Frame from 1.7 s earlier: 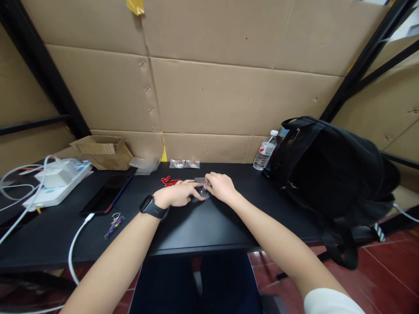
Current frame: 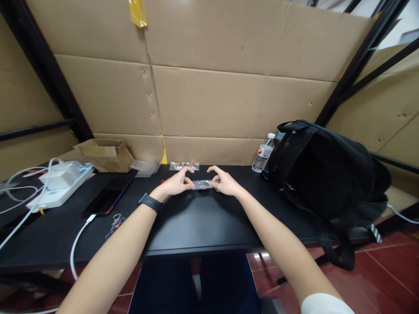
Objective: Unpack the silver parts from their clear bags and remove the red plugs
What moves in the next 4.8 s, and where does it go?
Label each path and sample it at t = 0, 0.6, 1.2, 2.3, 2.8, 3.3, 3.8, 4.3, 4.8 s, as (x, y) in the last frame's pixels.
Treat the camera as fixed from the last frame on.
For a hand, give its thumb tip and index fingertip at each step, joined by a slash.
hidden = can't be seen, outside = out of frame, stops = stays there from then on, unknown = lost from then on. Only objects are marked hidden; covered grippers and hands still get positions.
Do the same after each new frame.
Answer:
clear bag of silver parts: (202, 184) (200, 187) (200, 186) (204, 167) stops
silver metal disc: hidden hidden hidden (220, 188) (219, 186) (218, 186) (209, 174) (202, 175) (202, 175)
left hand: (194, 186)/(194, 175) (199, 191)/(201, 186) (194, 185)/(199, 177) (170, 177)/(171, 176) (178, 180)/(178, 184) (183, 175)/(183, 178) (198, 176)/(199, 178) stops
right hand: (211, 185)/(207, 175) (206, 191)/(204, 187) (206, 186)/(204, 180) (207, 172)/(204, 171) (217, 187)/(214, 177) (219, 192)/(215, 183) (209, 182)/(208, 170) (202, 183)/(202, 170) (200, 184)/(202, 171)

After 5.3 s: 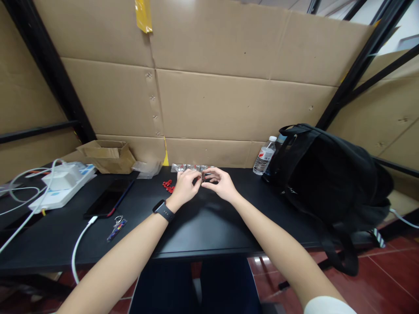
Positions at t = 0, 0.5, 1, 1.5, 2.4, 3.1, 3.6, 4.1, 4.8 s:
silver metal disc: (203, 177) (203, 179) (203, 182) (211, 185) (207, 193) stops
silver metal disc: hidden hidden hidden hidden (219, 189) (219, 189) (210, 178) (205, 177) (206, 181)
small red plug: (200, 177) (201, 178) (202, 181) (208, 181) (208, 189) stops
small red plug: hidden hidden hidden hidden hidden (192, 179) (202, 182) stops
left hand: (200, 180)/(201, 182) (203, 180)/(203, 184) (206, 183)/(203, 187) (209, 188)/(210, 185) (176, 184)/(177, 186) (190, 180)/(190, 180) (202, 182)/(202, 181) (203, 178)/(205, 179) (203, 180)/(207, 181)
right hand: (202, 186)/(205, 173) (204, 187)/(207, 179) (206, 181)/(206, 182) (210, 178)/(210, 180) (221, 195)/(217, 187) (222, 194)/(218, 186) (211, 186)/(210, 174) (205, 187)/(205, 173) (207, 180)/(208, 183)

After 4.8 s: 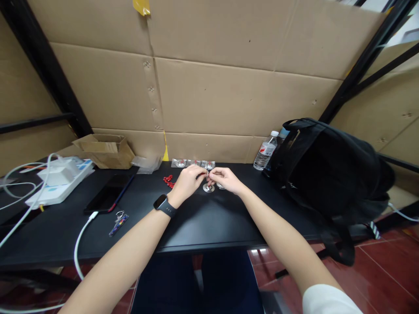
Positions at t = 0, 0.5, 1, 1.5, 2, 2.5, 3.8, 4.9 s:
silver metal disc: (208, 188) (208, 188) (208, 188) (208, 188) (208, 188) (208, 189) (207, 175) (205, 183)
silver metal disc: (208, 175) (208, 176) (210, 173) (209, 176) (206, 181) (201, 184) (205, 175) (203, 182)
small red plug: (206, 175) (207, 176) (206, 173) (205, 178) (204, 181) (197, 182) (201, 175) hidden
left hand: (205, 175)/(209, 176) (206, 177)/(208, 178) (205, 175)/(209, 173) (210, 183)/(211, 173) (206, 183)/(205, 185) (198, 182)/(200, 185) (204, 175)/(203, 176) (202, 182)/(202, 183)
right hand: (209, 175)/(209, 178) (207, 178)/(209, 179) (209, 178)/(210, 179) (212, 181)/(211, 181) (209, 183)/(208, 184) (210, 187)/(206, 187) (207, 175)/(208, 175) (204, 189)/(203, 179)

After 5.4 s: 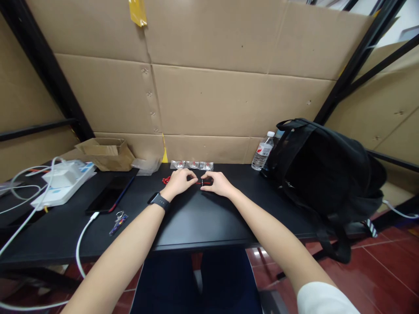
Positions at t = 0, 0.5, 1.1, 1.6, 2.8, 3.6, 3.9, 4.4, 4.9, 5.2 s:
clear plastic bag: hidden hidden (141, 164) (181, 162) (198, 180) (199, 182) (198, 182) (198, 183) (200, 184) (202, 183)
silver metal disc: (202, 182) (203, 183) (203, 182) (207, 175) (214, 183) (205, 186) (202, 189) hidden hidden hidden
silver metal disc: (202, 182) (202, 183) (202, 182) (207, 175) (212, 183) (204, 186) (201, 190) hidden hidden hidden
small red plug: (199, 183) (198, 183) (198, 183) (203, 176) (210, 185) hidden hidden hidden hidden hidden
left hand: (196, 179)/(196, 180) (153, 165)/(147, 159) (150, 171)/(148, 160) (182, 168)/(185, 157) (195, 195)/(204, 195) (190, 194)/(202, 201) (190, 194)/(202, 199) (189, 194)/(202, 197) (189, 195)/(203, 201) (189, 188)/(201, 192)
right hand: (201, 189)/(201, 180) (202, 190)/(202, 180) (202, 190)/(202, 180) (205, 182)/(207, 173) (209, 191)/(209, 186) (204, 196)/(206, 191) (204, 193)/(202, 192) (203, 189)/(206, 185) (204, 182)/(206, 178) (204, 184)/(204, 180)

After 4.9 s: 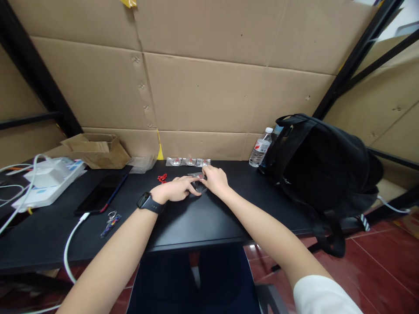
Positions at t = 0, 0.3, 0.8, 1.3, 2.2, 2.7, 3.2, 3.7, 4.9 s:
clear plastic bag: (198, 181) (200, 180) (199, 179) (200, 175) (197, 183) (199, 178) (221, 167) (217, 166) (216, 161)
left hand: (186, 193)/(200, 198) (186, 185)/(198, 190) (192, 181)/(193, 181) (193, 178)/(191, 171) (196, 187)/(194, 183) (194, 180)/(193, 180) (193, 180)/(194, 175) (186, 176)/(186, 178) (178, 174)/(178, 177)
right hand: (202, 179)/(204, 175) (201, 181)/(202, 177) (205, 181)/(205, 182) (208, 178)/(209, 169) (203, 186)/(200, 182) (203, 181)/(201, 175) (227, 167)/(226, 161) (223, 173)/(216, 171) (216, 185)/(212, 176)

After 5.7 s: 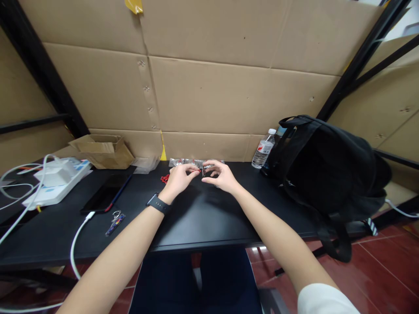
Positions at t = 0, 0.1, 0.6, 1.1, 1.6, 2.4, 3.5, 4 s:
left hand: (199, 172)/(200, 172) (200, 172)/(200, 172) (201, 171)/(202, 172) (202, 170)/(202, 171) (201, 171)/(201, 171) (205, 174)/(205, 168) (175, 179)/(176, 181) (177, 180)/(176, 185)
right hand: (203, 180)/(204, 166) (203, 180)/(204, 166) (203, 181)/(205, 166) (204, 180)/(208, 170) (205, 172)/(205, 173) (206, 178)/(207, 180) (220, 189)/(215, 179) (221, 188)/(216, 178)

